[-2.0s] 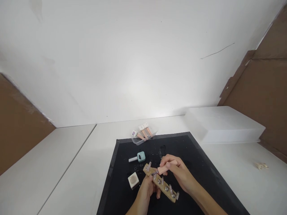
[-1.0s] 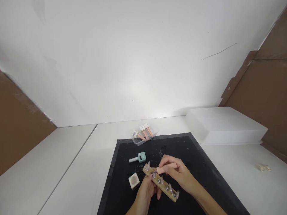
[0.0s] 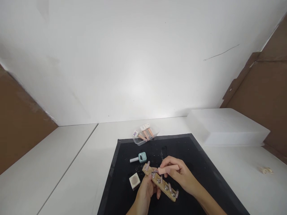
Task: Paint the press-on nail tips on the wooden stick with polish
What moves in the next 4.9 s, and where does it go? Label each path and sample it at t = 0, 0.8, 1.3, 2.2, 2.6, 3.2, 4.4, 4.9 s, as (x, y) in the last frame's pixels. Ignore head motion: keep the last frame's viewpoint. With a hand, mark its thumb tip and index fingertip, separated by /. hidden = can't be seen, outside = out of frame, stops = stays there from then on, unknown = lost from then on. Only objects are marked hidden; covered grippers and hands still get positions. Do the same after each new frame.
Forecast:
pink-handled nail polish brush: (166, 170) (167, 172) (167, 171) (166, 172) (166, 171) (172, 165) stops
right hand: (164, 168)/(161, 171) (163, 171)/(162, 175) (162, 172)/(161, 173) (165, 174)/(159, 174) (164, 174)/(159, 176) (172, 165)/(173, 172) (167, 166)/(168, 175) (168, 165)/(169, 175)

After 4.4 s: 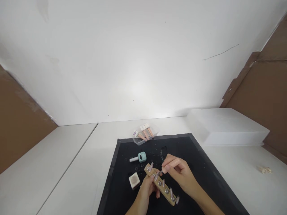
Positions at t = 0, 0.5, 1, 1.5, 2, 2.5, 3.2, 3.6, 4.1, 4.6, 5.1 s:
right hand: (167, 166)/(167, 174) (167, 165)/(168, 174) (165, 170)/(167, 179) (164, 169)/(167, 179) (166, 163)/(169, 174) (167, 160)/(170, 171) (166, 165)/(170, 177) (166, 163)/(169, 174) (166, 163)/(168, 173) (166, 162)/(167, 172) (167, 160)/(168, 170)

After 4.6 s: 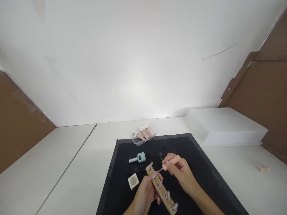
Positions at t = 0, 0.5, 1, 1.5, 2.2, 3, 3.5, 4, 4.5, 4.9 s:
pink-handled nail polish brush: (169, 164) (170, 161) (171, 160) (172, 160) (169, 163) (162, 165) (162, 166) (163, 168) (164, 169) (165, 168)
left hand: (154, 173)/(162, 179) (154, 172)/(161, 179) (154, 173)/(162, 181) (157, 178)/(162, 189) (157, 178)/(162, 189) (153, 174)/(160, 182) (153, 173)/(159, 176) (154, 174)/(158, 178) (154, 175)/(159, 181) (156, 175)/(160, 174)
right hand: (166, 162)/(167, 172) (166, 160)/(168, 170) (167, 157)/(168, 166) (170, 156)/(168, 163) (167, 162)/(165, 168) (159, 167)/(155, 164) (160, 164)/(155, 166) (161, 169)/(159, 167) (164, 171)/(160, 170) (164, 171)/(160, 171)

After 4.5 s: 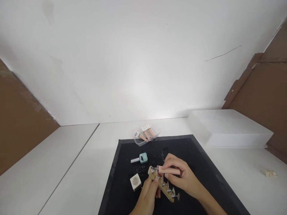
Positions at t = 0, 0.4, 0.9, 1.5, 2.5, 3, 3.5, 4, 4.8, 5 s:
wooden stick with press-on nail tips: (161, 185) (162, 185) (162, 185) (162, 185) (162, 185) (162, 191) (163, 194) stops
pink-handled nail polish brush: (167, 170) (168, 170) (169, 171) (170, 171) (173, 163) (174, 168) (173, 168) (172, 171) (171, 171) (175, 166)
left hand: (157, 176)/(161, 183) (158, 176)/(163, 175) (158, 176)/(164, 175) (158, 177)/(163, 175) (158, 176)/(164, 176) (159, 180)/(165, 183) (160, 179)/(166, 191) stops
right hand: (166, 173)/(162, 172) (167, 173)/(163, 173) (168, 172)/(165, 177) (166, 172)/(165, 184) (171, 166)/(169, 172) (179, 166)/(173, 174) (175, 161)/(174, 174) (174, 166)/(172, 176) (172, 166)/(172, 176) (174, 156)/(175, 170)

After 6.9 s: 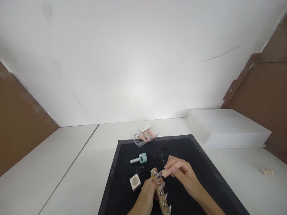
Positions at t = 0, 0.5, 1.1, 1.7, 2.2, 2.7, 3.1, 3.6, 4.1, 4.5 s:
pink-handled nail polish brush: (169, 171) (169, 169) (168, 167) (171, 162) (166, 168) (168, 166) stops
right hand: (172, 166)/(169, 176) (172, 164)/(169, 173) (170, 167)/(164, 172) (172, 160)/(168, 166) (167, 166)/(162, 171) (170, 163)/(165, 169) (172, 161)/(169, 169) (171, 162)/(167, 169) stops

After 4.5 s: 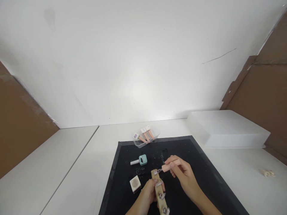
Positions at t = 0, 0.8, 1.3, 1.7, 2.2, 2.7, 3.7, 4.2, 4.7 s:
wooden stick with press-on nail tips: (160, 195) (160, 195) (160, 195) (160, 194) (158, 192) (157, 191) (158, 188) (156, 187) (155, 192)
pink-handled nail polish brush: (170, 166) (171, 165) (173, 163) (170, 165) (169, 163) (168, 164) (170, 168) (169, 170) (165, 175)
left hand: (158, 176)/(161, 190) (159, 176)/(160, 189) (158, 178)/(159, 190) (159, 178)/(160, 191) (157, 177)/(161, 188) (155, 175)/(161, 187) (152, 172)/(159, 180) (151, 171)/(156, 177) (151, 170)/(153, 182)
right hand: (170, 164)/(167, 172) (172, 161)/(169, 172) (173, 156)/(170, 167) (171, 159)/(168, 170) (170, 156)/(164, 160) (170, 158)/(166, 162) (173, 161)/(172, 172) (169, 164)/(164, 168) (164, 172)/(159, 175)

